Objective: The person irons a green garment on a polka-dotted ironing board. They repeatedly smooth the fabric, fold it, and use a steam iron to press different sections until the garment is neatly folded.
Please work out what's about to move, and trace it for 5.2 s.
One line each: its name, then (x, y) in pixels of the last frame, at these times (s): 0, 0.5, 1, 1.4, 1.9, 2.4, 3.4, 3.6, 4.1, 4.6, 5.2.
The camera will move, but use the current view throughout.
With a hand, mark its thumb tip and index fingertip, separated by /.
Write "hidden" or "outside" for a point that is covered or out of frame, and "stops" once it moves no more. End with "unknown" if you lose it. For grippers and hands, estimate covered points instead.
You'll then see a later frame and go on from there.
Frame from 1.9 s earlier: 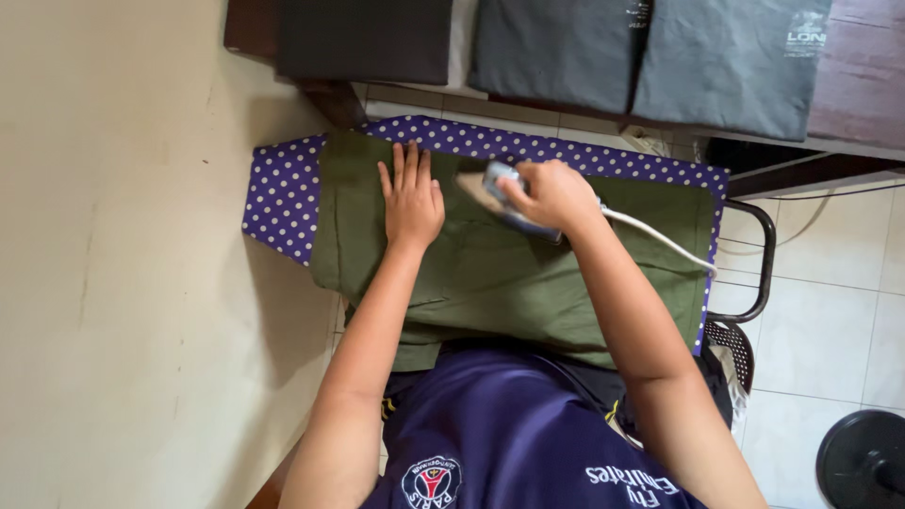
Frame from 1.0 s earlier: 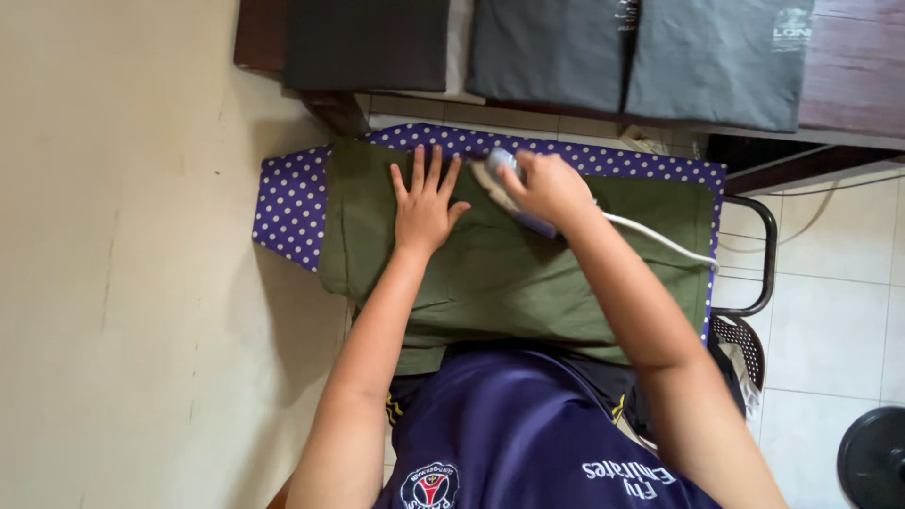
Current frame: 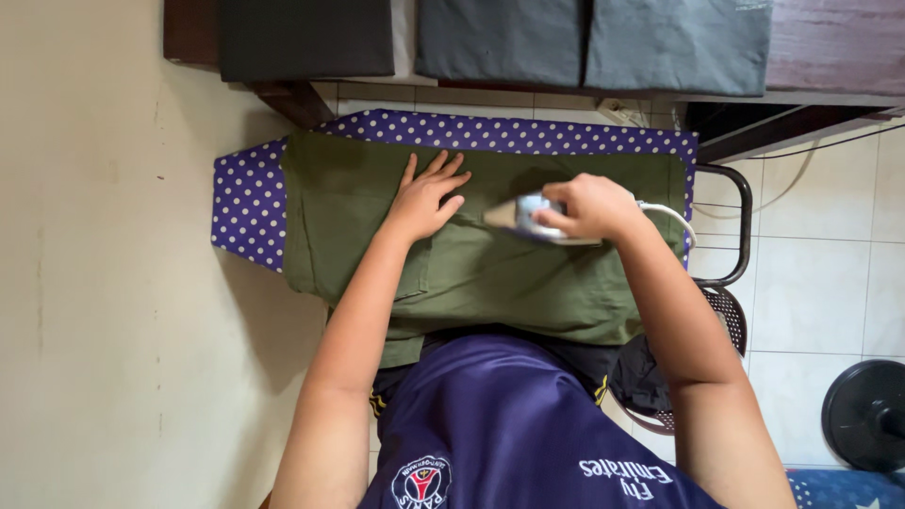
blue and white steam iron: (554, 219) (532, 221) (518, 217) (504, 203) (476, 193) (554, 184) (627, 223) (649, 207) (630, 199) (603, 190) (577, 191)
left hand: (460, 201)/(468, 176) (452, 223)/(467, 175) (443, 202)/(463, 170) (405, 184)/(420, 147) (406, 174)/(407, 135) (459, 197)/(458, 161) (527, 207)/(524, 165) (521, 207)/(522, 168) (511, 198)/(506, 168) (508, 197)/(503, 169) (495, 190)/(495, 164)
right hand: (540, 219)/(549, 208) (517, 227)/(533, 218) (500, 219)/(514, 209) (481, 194)/(499, 191) (452, 180)/(470, 177) (544, 156)/(564, 167) (617, 215)/(627, 201) (645, 190)/(657, 198) (618, 181)/(641, 190) (591, 170)/(608, 176) (565, 175)/(581, 176)

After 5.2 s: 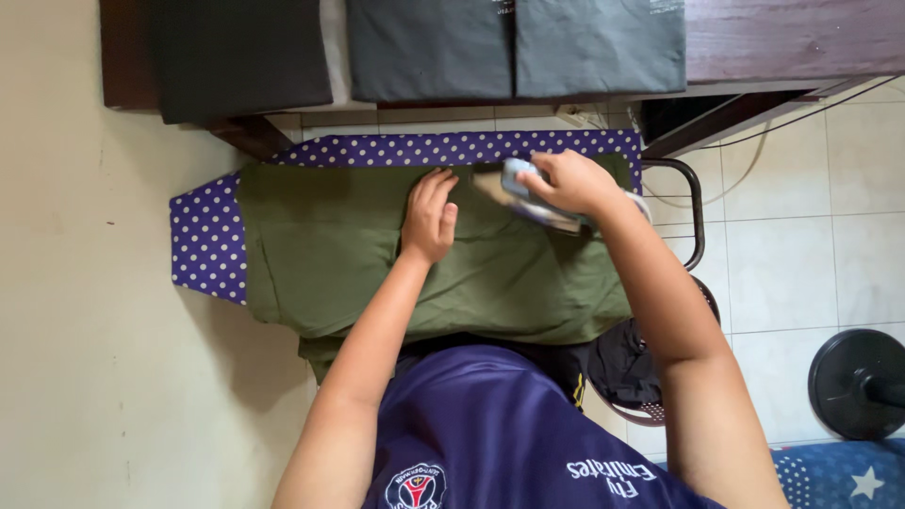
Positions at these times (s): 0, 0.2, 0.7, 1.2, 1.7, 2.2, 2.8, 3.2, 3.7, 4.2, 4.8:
blue and white steam iron: (534, 197) (523, 207) (503, 212) (541, 203) (526, 217) (497, 222) (508, 217) (562, 198) (600, 224) (576, 197) (537, 212)
left hand: (453, 203)/(453, 178) (433, 197)/(444, 175) (426, 196)/(439, 175) (467, 211)/(472, 182) (455, 193)/(470, 176) (437, 176)/(462, 168) (432, 187)/(455, 163) (481, 221)/(474, 175) (484, 222)/(475, 174) (474, 215)/(467, 180) (463, 210)/(457, 178)
right hand: (520, 182)/(538, 181) (507, 195)/(523, 195) (483, 208)/(494, 197) (529, 193)/(543, 195) (509, 208)/(533, 207) (474, 218)/(497, 213) (489, 204)/(506, 201) (553, 168)/(570, 178) (590, 215)/(617, 222) (560, 189)/(581, 191) (525, 208)/(543, 203)

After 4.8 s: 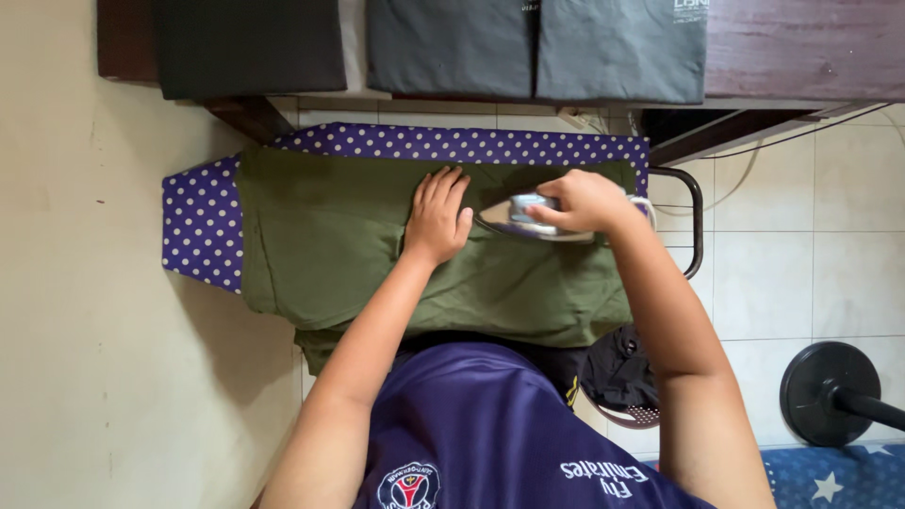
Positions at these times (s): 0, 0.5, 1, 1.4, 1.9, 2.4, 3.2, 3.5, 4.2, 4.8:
blue and white steam iron: (544, 216) (518, 212) (536, 201) (616, 215) (594, 198) (607, 224) (612, 191) (629, 217) (692, 201) (675, 214)
left hand: (469, 211)/(464, 177) (445, 201)/(451, 158) (488, 220)/(470, 162) (527, 210)/(498, 157) (562, 209)/(544, 151) (568, 222)/(556, 156) (568, 216)/(556, 156) stops
right hand: (532, 212)/(550, 207) (506, 219)/(520, 210) (530, 172)/(542, 182) (626, 188)/(630, 200) (599, 167)/(605, 181) (620, 196)/(623, 205) (637, 149)/(637, 170) (654, 177)/(652, 194) (728, 214)/(725, 215) (705, 233)/(691, 238)

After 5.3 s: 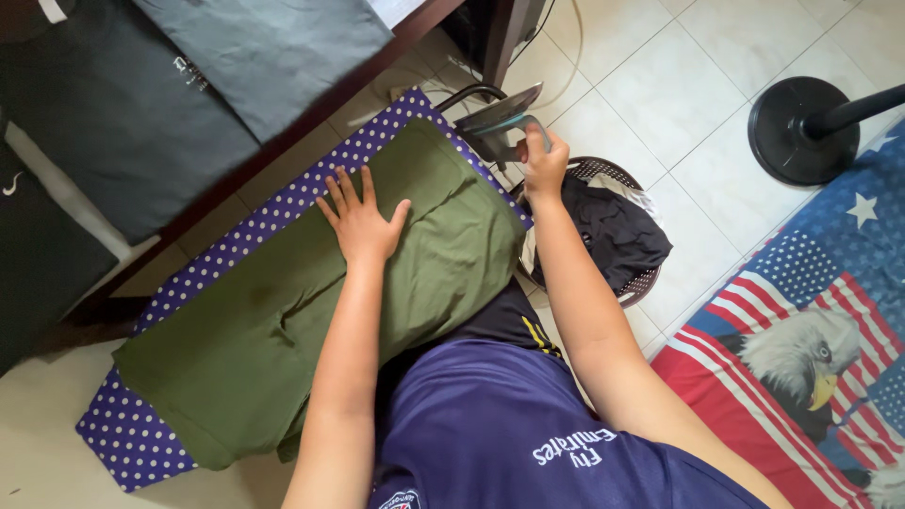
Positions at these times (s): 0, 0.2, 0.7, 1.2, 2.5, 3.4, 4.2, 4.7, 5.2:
blue and white steam iron: (502, 126) (497, 122) (482, 126) stops
left hand: (406, 203)/(361, 168) (414, 208)/(385, 172) (425, 289)/(407, 251) (260, 370)/(267, 364) (165, 317)/(170, 330) (144, 334)/(150, 334) (263, 291)/(214, 279) (226, 315)/(162, 334) (194, 316)/(147, 316)
right hand: (532, 124)/(523, 141) (537, 125)/(526, 133) (430, 175)/(429, 176) (325, 370)/(306, 369) (243, 286)/(225, 270) (267, 289)/(225, 266) (274, 293)/(235, 267) (276, 301)/(238, 268) (380, 172)/(377, 138)

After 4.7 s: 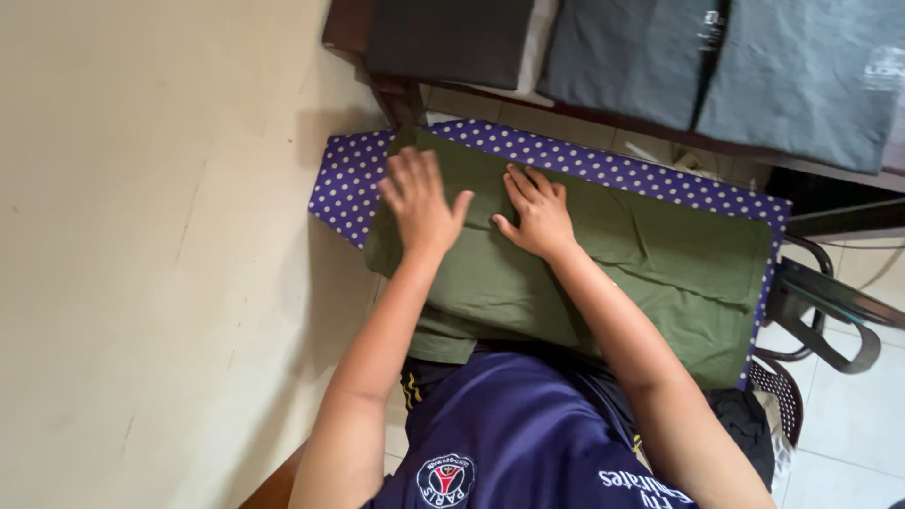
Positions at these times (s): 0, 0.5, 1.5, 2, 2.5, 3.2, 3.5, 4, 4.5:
olive green garment: (559, 263) (559, 263) (545, 266) (548, 251) (549, 245) (544, 242) (544, 242) (544, 242) (534, 245)
left hand: (465, 191)/(422, 153) (443, 165)/(421, 130) (389, 128)/(367, 134) (404, 109)/(392, 110) (413, 115)/(395, 118) (458, 167)/(435, 130) (454, 185)/(430, 148) (379, 216)/(356, 204) (360, 231)/(333, 234)
right hand: (498, 220)/(510, 176) (660, 235)/(690, 216) (735, 233)/(743, 225) (762, 199)/(774, 199) (756, 197)/(791, 193) (683, 237)/(720, 220) (669, 259)/(710, 238) (690, 310)/(734, 307) (682, 331)/(707, 346)

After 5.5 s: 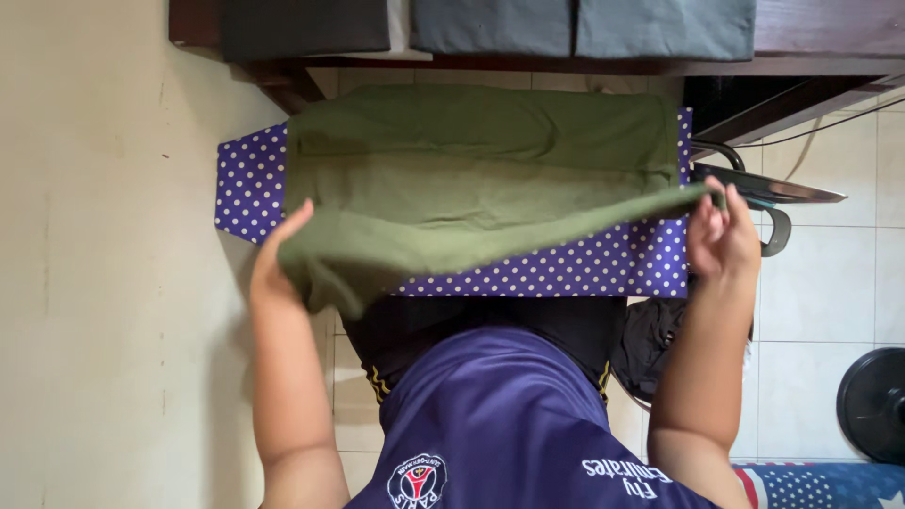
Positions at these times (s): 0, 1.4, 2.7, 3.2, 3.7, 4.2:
olive green garment: (481, 184) (478, 153) (474, 165) (479, 173) (473, 178) (479, 170)
left hand: (298, 205)/(327, 204) (255, 191)/(261, 181) (264, 202)/(251, 180) (295, 225)/(276, 202) (272, 232)/(257, 214) (530, 227)/(546, 209)
right hand: (739, 185)/(720, 181) (660, 202)/(662, 206) (680, 209)/(679, 210) (672, 230)/(667, 236) (670, 237)/(668, 245) (572, 227)/(592, 193)

